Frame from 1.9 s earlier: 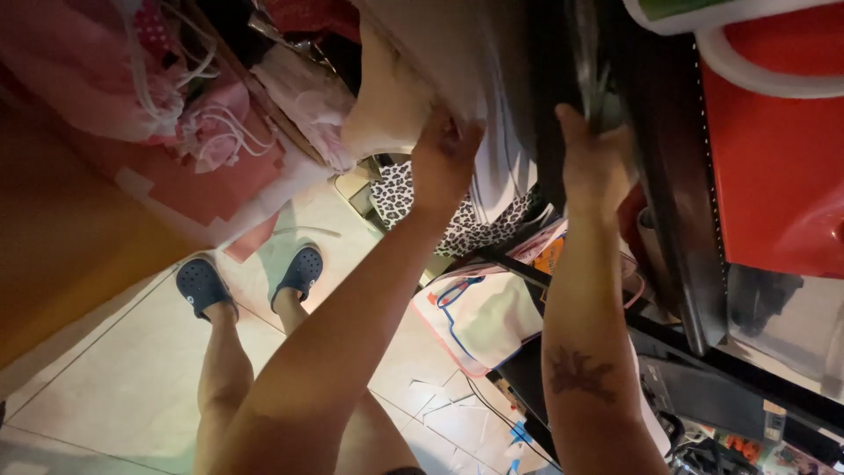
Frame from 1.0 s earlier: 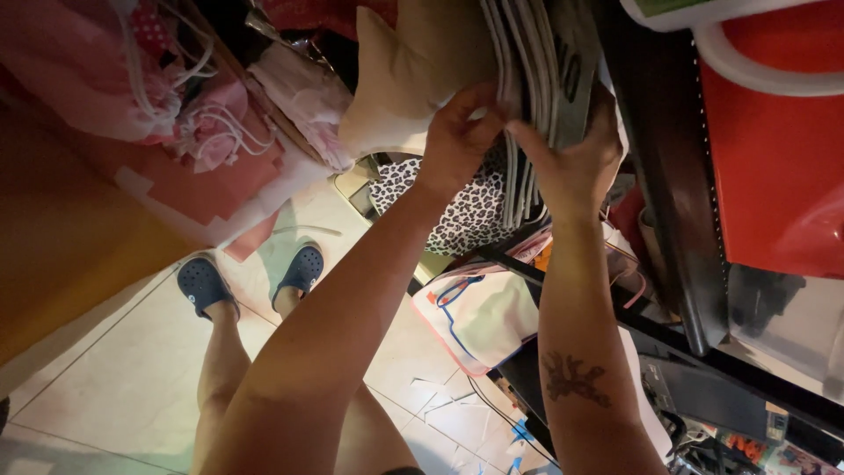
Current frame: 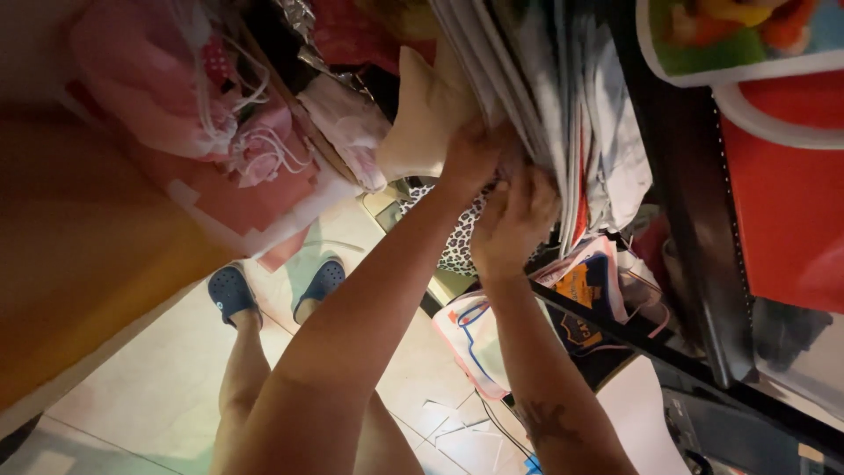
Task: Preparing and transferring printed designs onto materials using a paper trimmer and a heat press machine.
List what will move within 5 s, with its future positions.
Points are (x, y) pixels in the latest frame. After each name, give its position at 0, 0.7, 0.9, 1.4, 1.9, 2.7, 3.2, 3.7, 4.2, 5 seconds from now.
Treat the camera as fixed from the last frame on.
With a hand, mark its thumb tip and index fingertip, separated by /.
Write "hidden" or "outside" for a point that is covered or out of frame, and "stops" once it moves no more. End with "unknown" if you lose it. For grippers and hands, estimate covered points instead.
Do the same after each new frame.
pile of sheets and plastic bags: (541, 99) (583, 106) (593, 115) (509, 128) (509, 128) (509, 128) (515, 114) (539, 108) (556, 112) (538, 111)
white cardboard sheet: hidden (514, 139) (516, 145) (335, 374) outside outside stops
left hand: (514, 113)/(509, 130) (535, 130)/(511, 115) (525, 187)/(520, 184) (279, 382)/(273, 339) outside/(437, 409) (353, 386)/(350, 376) (349, 335)/(359, 324) (469, 199)/(449, 157) (579, 215)/(583, 127) (477, 146)/(471, 140)
right hand: (504, 186)/(517, 161) (527, 124)/(528, 102) (529, 124)/(530, 99) (406, 311)/(387, 304) outside (483, 437)/(480, 428) (503, 123)/(536, 96) (615, 100)/(628, 93) (625, 110)/(624, 98) (535, 129)/(551, 95)

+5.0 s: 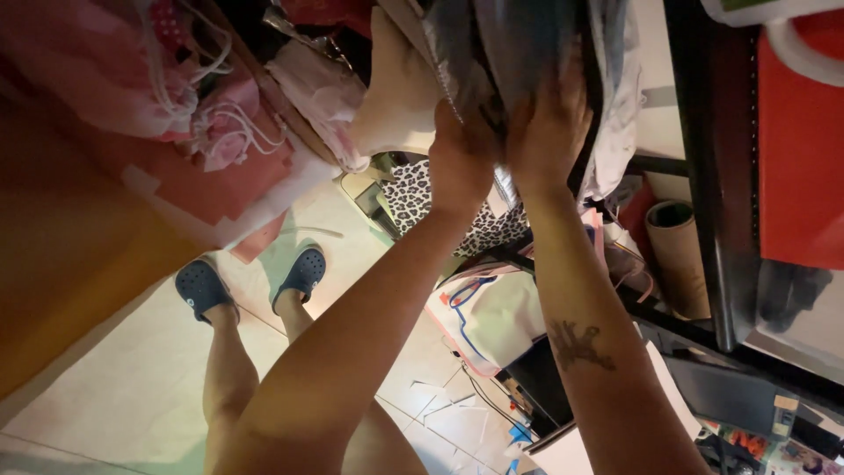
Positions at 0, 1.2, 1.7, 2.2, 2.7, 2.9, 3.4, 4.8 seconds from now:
pile of sheets and plastic bags: (534, 73) (564, 69) (565, 74) (561, 70) (565, 64) (566, 60) (580, 71) (672, 292)
white cardboard sheet: hidden hidden hidden hidden hidden (498, 38) (498, 39) outside
left hand: (472, 112)/(463, 106) (567, 211)/(575, 182) (485, 150)/(480, 106) (484, 105)/(485, 67) (487, 100)/(489, 64) (502, 94)/(488, 81) (528, 96)/(507, 120) outside/(482, 472)
right hand: (531, 93)/(548, 54) (466, 95)/(461, 59) (575, 73)/(578, 14) (496, 110)/(526, 58) (503, 97)/(524, 63) (529, 89)/(532, 54) (548, 84)/(570, 19) outside

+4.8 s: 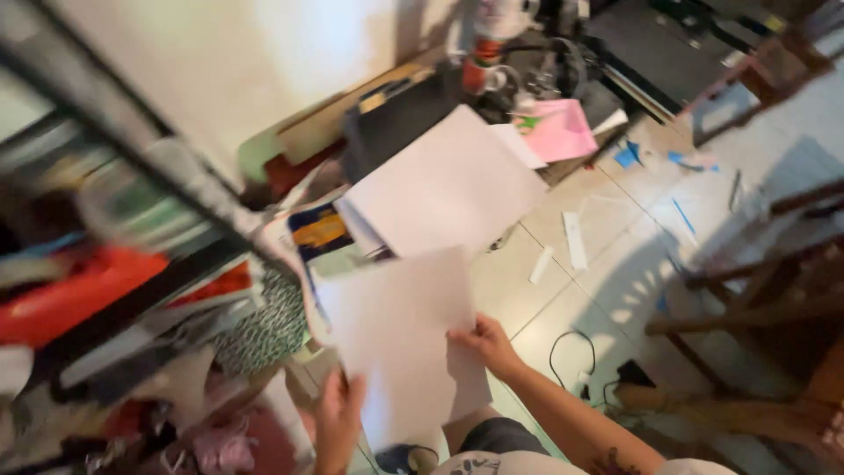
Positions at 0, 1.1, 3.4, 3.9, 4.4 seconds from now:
white cardboard sheet: (446, 185) (489, 195) outside outside outside
white cardboard sheet: (406, 343) (488, 208) outside outside outside
long white cardboard strips: (517, 148) (426, 178) outside outside outside
left hand: (358, 379)/(354, 372) (355, 180)/(349, 177) outside unknown
right hand: (452, 334)/(452, 327) (512, 234)/(518, 229) outside outside outside

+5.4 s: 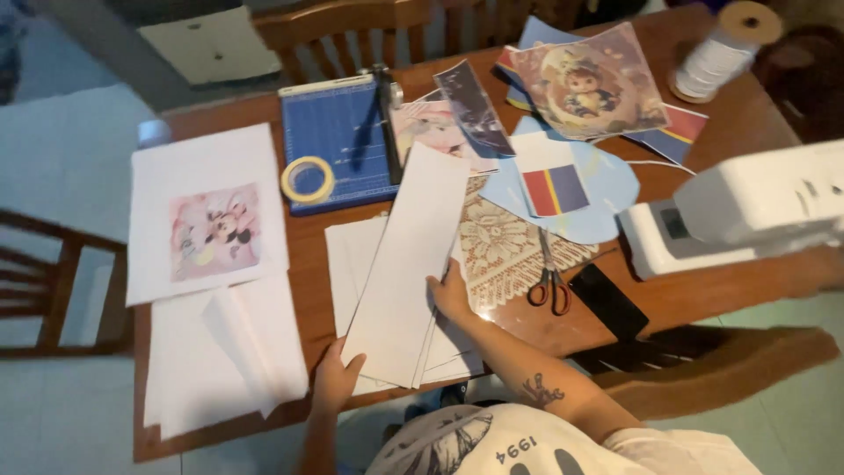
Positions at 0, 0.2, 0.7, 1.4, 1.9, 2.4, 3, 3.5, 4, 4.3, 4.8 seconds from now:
left hand: (361, 354)/(346, 338) (351, 367)/(339, 351) (308, 340)/(310, 326) outside outside outside outside outside outside outside outside
right hand: (429, 275)/(447, 258) (433, 276)/(447, 257) (465, 351)/(470, 338) outside outside outside outside unknown

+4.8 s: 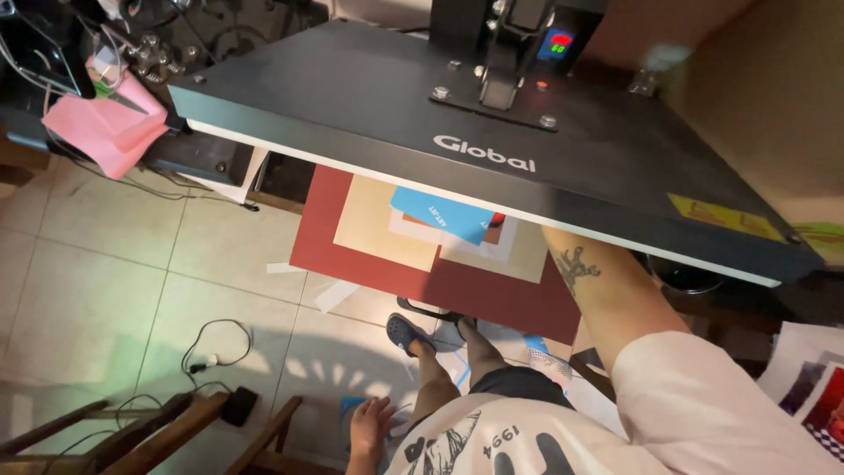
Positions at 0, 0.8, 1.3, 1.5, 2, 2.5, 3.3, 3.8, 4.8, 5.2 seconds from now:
blue transfer paper: (442, 215) (620, 351) (591, 394) (593, 357) hidden hidden hidden hidden hidden hidden
white fabric with Cars print: (464, 240) (464, 240) (457, 222) (453, 221) (458, 218) (453, 217) outside outside (824, 431) (824, 431)
beige protective sheet: (380, 227) (380, 227) (380, 227) (380, 227) (380, 227) (380, 227) (380, 227) (380, 227) (403, 221) (402, 222)
beige protective sheet: (517, 257) (517, 257) (517, 257) (517, 257) (540, 241) (544, 238) (544, 238) (544, 238) (518, 257) (504, 251)
left hand: (375, 396)/(381, 396) (378, 274)/(374, 269) (397, 222)/(378, 215) (396, 223)/(386, 219) (416, 264)/(408, 260) (417, 253)/(408, 246) outside outside (360, 247)/(336, 238) (365, 239)/(343, 229)
right hand: (500, 194)/(499, 189) (651, 403)/(653, 402) (611, 395)/(625, 391) (614, 358)/(626, 357) (514, 278)/(523, 272) (504, 242)/(513, 242) outside outside (541, 281)/(568, 277) (540, 270)/(544, 274)

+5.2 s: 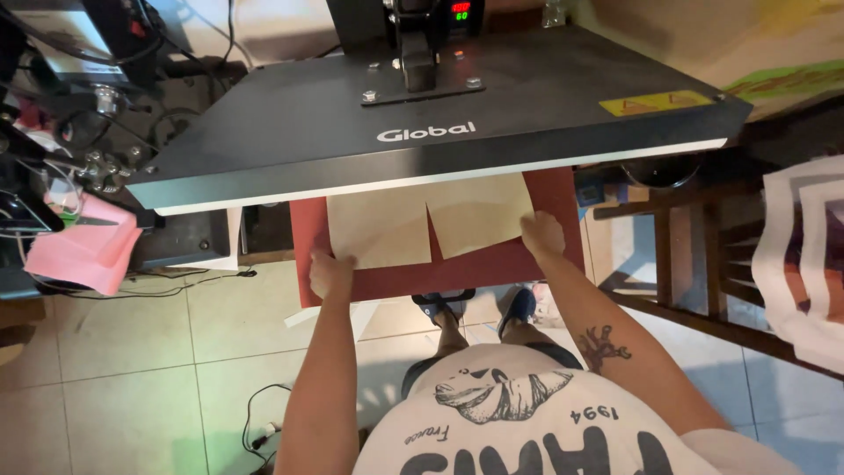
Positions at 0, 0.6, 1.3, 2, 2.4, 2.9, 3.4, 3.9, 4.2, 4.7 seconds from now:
beige protective sheet: (480, 215) (473, 218) (472, 220) (466, 247) (466, 247) (466, 247) hidden hidden hidden hidden
left hand: (353, 257)/(330, 256) (351, 259)/(344, 259) (350, 262)/(345, 263) (349, 277)/(325, 273) (431, 377)/(416, 374) (561, 467)/(555, 469) outside outside outside outside
right hand: (523, 220)/(529, 222) (519, 232)/(522, 235) (514, 239)/(520, 244) (525, 244)/(533, 264) (540, 304)/(540, 298) (512, 318)/(502, 317) (568, 408)/(557, 406) outside outside outside

